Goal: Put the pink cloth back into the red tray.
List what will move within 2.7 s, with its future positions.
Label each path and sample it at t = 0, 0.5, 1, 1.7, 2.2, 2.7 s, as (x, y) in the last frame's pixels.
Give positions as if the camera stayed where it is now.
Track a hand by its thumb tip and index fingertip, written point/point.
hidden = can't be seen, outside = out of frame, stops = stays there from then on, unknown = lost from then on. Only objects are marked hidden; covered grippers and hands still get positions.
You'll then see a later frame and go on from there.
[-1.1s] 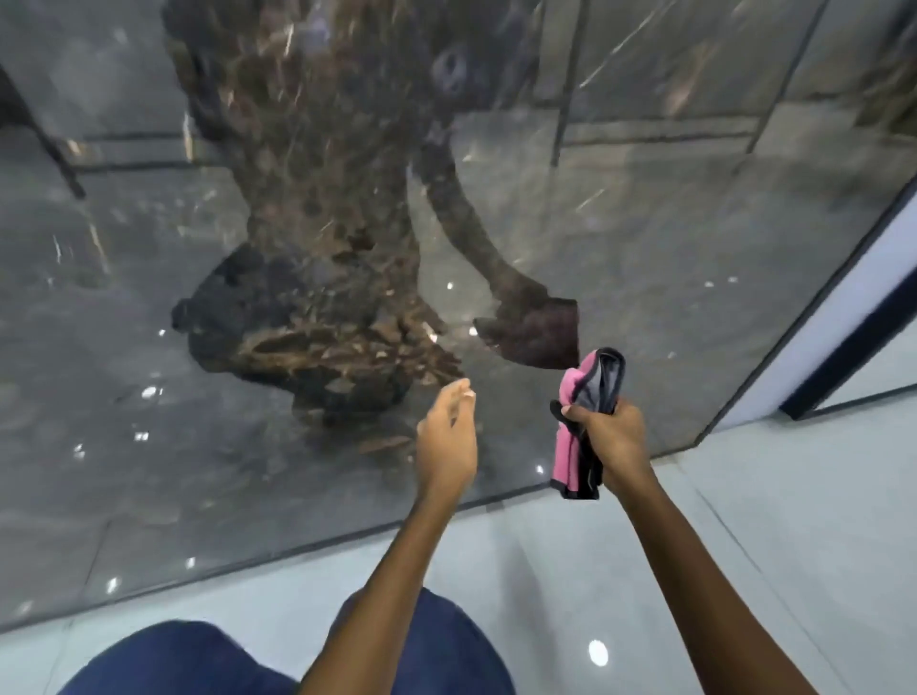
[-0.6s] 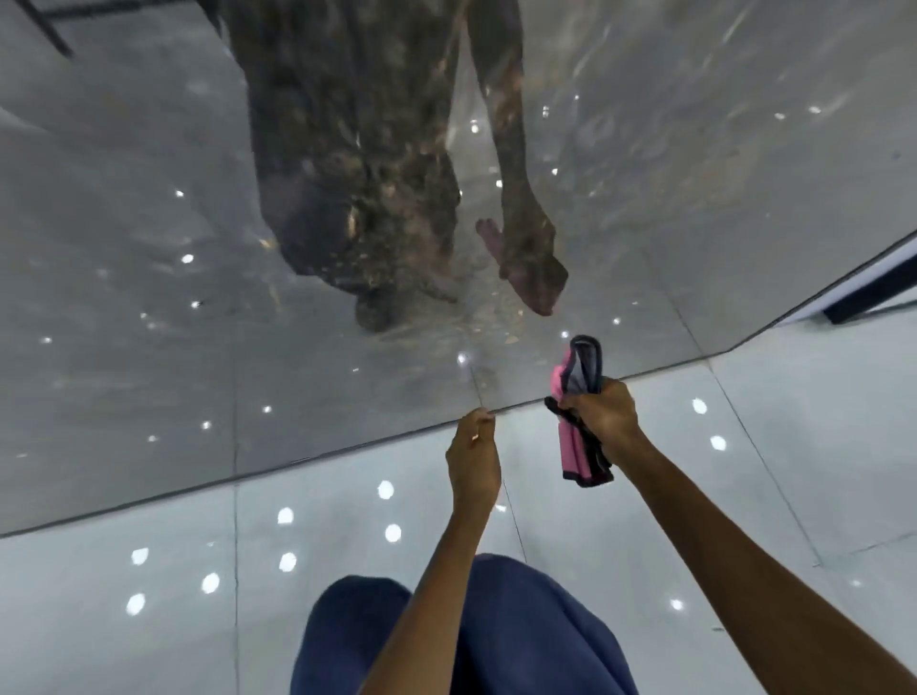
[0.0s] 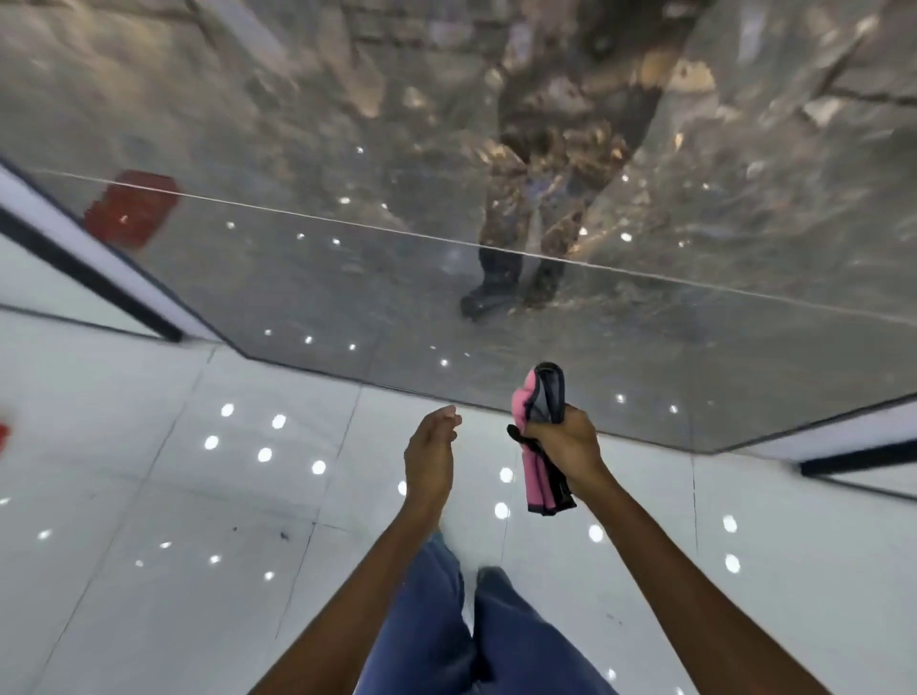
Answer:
pink cloth with black edging: (542, 437) (256, 438) outside outside outside outside
left hand: (443, 424)/(458, 414) (116, 464)/(130, 449) outside outside outside outside
right hand: (510, 432)/(520, 421) (225, 446)/(231, 430) outside outside outside outside

